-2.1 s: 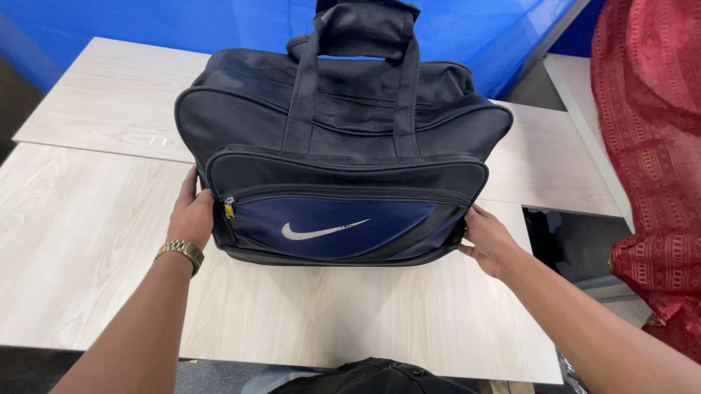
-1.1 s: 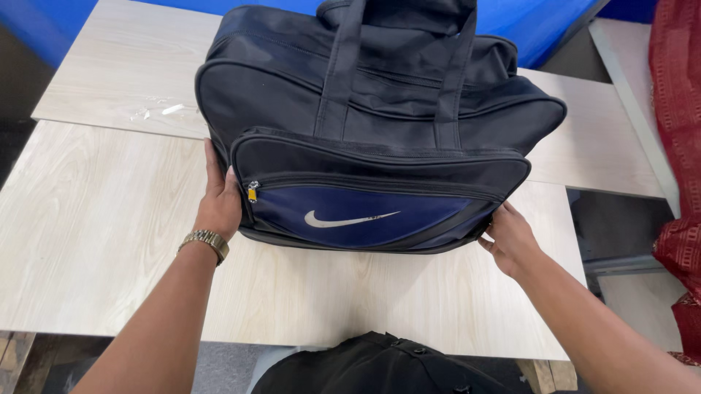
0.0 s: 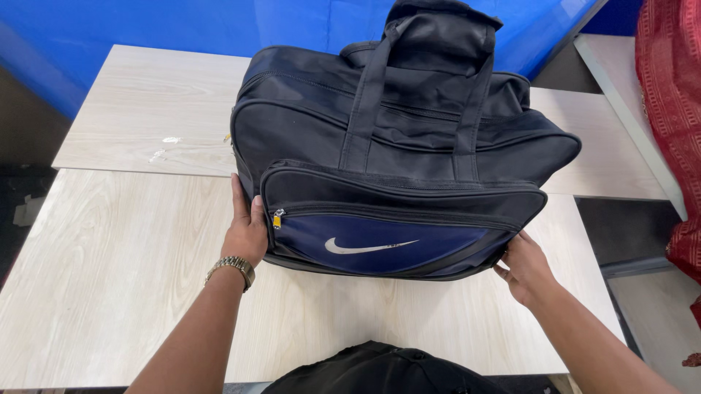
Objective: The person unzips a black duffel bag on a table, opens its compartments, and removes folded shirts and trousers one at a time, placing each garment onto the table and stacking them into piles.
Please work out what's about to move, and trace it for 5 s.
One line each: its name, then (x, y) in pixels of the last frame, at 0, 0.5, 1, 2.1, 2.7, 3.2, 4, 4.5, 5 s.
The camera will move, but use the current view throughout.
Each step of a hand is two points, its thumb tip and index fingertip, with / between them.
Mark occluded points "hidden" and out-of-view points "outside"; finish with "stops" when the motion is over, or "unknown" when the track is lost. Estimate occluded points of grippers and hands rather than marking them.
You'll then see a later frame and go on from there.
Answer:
black and navy duffel bag: (396, 162) (397, 162) (395, 157) (386, 157) (386, 157) (392, 158) (384, 165) (403, 167) (410, 169)
left hand: (258, 199)/(232, 174) (255, 199)/(233, 188) (263, 223)/(246, 219) (283, 211)/(259, 214) (373, 213)/(366, 211) (390, 233)/(397, 204) (364, 282)/(387, 273) (370, 295)/(384, 290) (371, 290)/(389, 277)
right hand: (505, 230)/(491, 225) (508, 232)/(493, 224) (507, 232)/(499, 231) (414, 234)/(426, 249) (408, 258)/(400, 265) (437, 220)/(462, 214) (470, 214)/(480, 220) (400, 271)/(396, 260) (395, 270)/(391, 266)

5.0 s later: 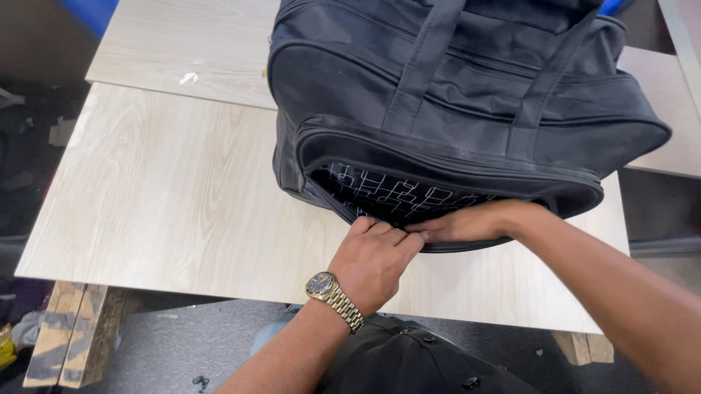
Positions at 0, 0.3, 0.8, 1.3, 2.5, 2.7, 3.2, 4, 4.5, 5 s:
black and navy duffel bag: (455, 126) (438, 120) (436, 112) (441, 111) (444, 111) (441, 109) (433, 113) (433, 113) (453, 121) (456, 124)
left hand: (399, 253)/(419, 242) (404, 249)/(411, 247) (451, 217)/(459, 206) (453, 230)/(441, 216) (282, 175)/(298, 175) (287, 174)/(295, 183) (286, 155)/(293, 159) (300, 150)/(283, 153) (340, 128)/(287, 154) (378, 136)/(341, 89)
right hand: (422, 234)/(415, 228) (473, 220)/(471, 215) (553, 213)/(546, 219) (501, 206)/(490, 211) (462, 242)/(464, 242) (522, 234)/(508, 235) (557, 217)/(531, 210) (611, 134)/(613, 144) (637, 143)/(633, 151) (414, 131)/(418, 120)

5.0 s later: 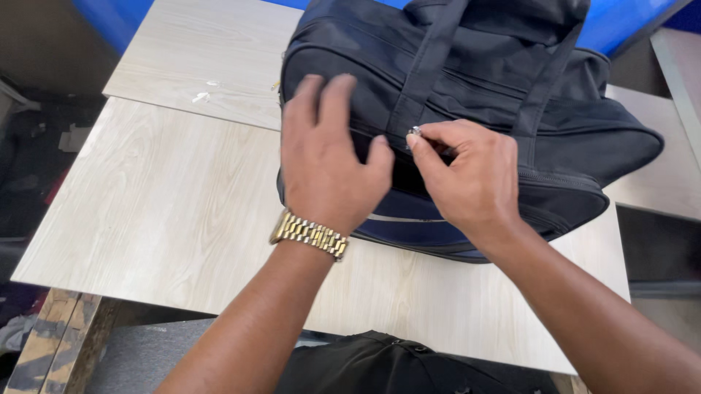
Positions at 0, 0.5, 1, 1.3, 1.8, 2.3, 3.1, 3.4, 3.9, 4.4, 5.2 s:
black and navy duffel bag: (455, 134) (457, 132) (454, 136) (444, 158) (457, 148) (453, 140) (436, 139) (435, 144) stops
left hand: (383, 141)/(352, 96) (389, 130)/(387, 128) (282, 179)/(286, 173) (293, 170)/(289, 160) (308, 180)/(305, 174) (302, 114)/(260, 66) (317, 69)/(309, 74) (337, 169)/(326, 124) (339, 168)/(308, 130) (265, 114)/(262, 115) (272, 43)/(274, 63)
right hand: (416, 139)/(421, 130) (417, 171)/(429, 156) (403, 265)/(416, 255) (400, 297)/(403, 279) (420, 263)/(418, 242) (491, 194)/(521, 170) (502, 177)/(504, 146) (524, 157)/(551, 117) (538, 156)/(603, 124) (535, 197)/(590, 186) (548, 201)/(600, 190)

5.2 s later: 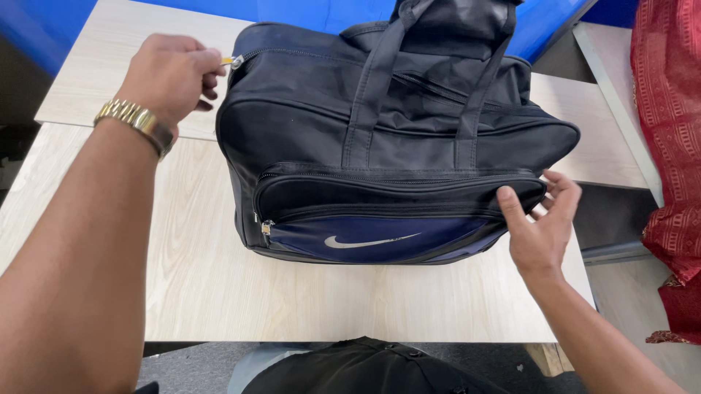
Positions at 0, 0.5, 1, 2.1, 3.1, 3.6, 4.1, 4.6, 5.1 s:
black and navy duffel bag: (389, 144) (397, 155) (394, 162) (400, 159) (402, 161) (397, 164) stops
left hand: (214, 55)/(219, 75) (369, 33)/(347, 25) outside/(409, 13) (410, 30)/(396, 19) (409, 119)/(407, 61) (427, 64)/(398, 69) (409, 70)/(393, 92) (435, 108)/(394, 108) (403, 63)/(378, 56)
right hand: (501, 187)/(547, 172) (490, 88)/(507, 53) (471, 60)/(479, 43) (442, 149)/(455, 140) (493, 52)/(473, 58) (504, 47)/(490, 33) (486, 99)/(465, 84) (441, 119)/(436, 108) (467, 109)/(484, 130)

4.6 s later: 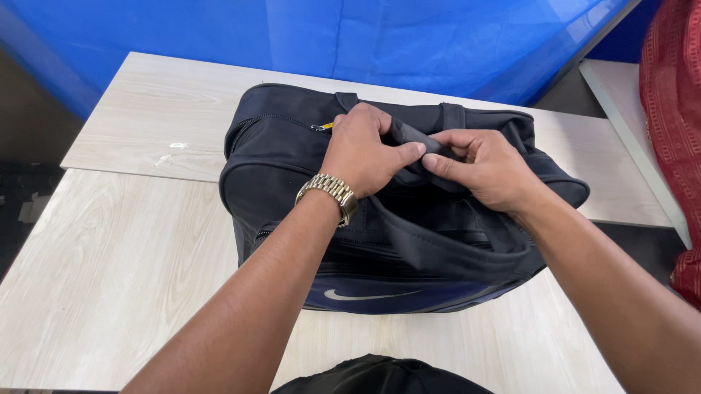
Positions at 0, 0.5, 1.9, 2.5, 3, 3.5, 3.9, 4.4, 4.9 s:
black and navy duffel bag: (394, 197) (391, 200) (399, 190) (399, 186) (396, 188) (392, 187) (375, 196) (382, 187) (384, 186)
left hand: (423, 150)/(387, 150) (390, 114)/(369, 108) (336, 184)/(330, 181) (340, 188)/(333, 165) (339, 190)/(331, 193) (339, 179)/(329, 187) (386, 170)/(363, 146) (375, 196)/(364, 161) (385, 167)/(362, 157)
right hand: (430, 159)/(425, 149) (455, 148)/(472, 167) (331, 157)/(353, 147) (331, 157)/(340, 141) (332, 149)/(348, 144) (482, 132)/(490, 138) (515, 137)/(522, 150) (538, 185)/(542, 191) (542, 168)/(517, 176)

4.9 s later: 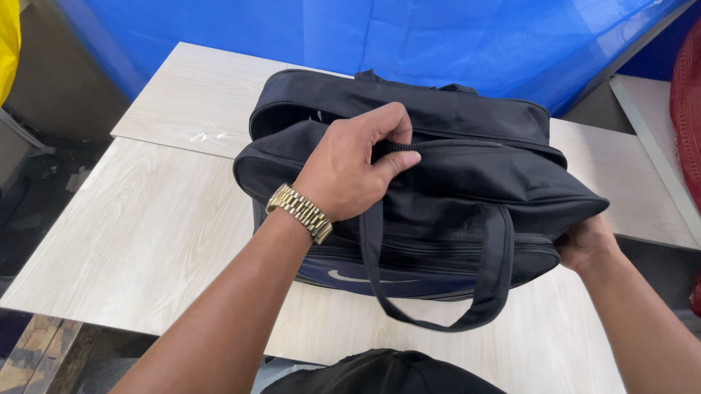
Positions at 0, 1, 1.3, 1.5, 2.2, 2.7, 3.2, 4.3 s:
black and navy duffel bag: (407, 184) (405, 184) (413, 184) (413, 184) (409, 177) (403, 175) (411, 185) (548, 236)
left hand: (410, 162)/(389, 150) (437, 258)/(411, 258) (435, 259)/(414, 256) (435, 242)/(407, 239) (329, 162)/(329, 156) (317, 172)/(315, 163) (313, 137)/(278, 73) (483, 268)/(428, 215)
right hand: (575, 183)/(547, 188) (522, 230)/(522, 229) (518, 248)/(521, 240) (529, 219)/(538, 217) (544, 200)/(610, 173) (537, 194)/(553, 166) (495, 219)/(498, 206) (655, 214)/(624, 197)

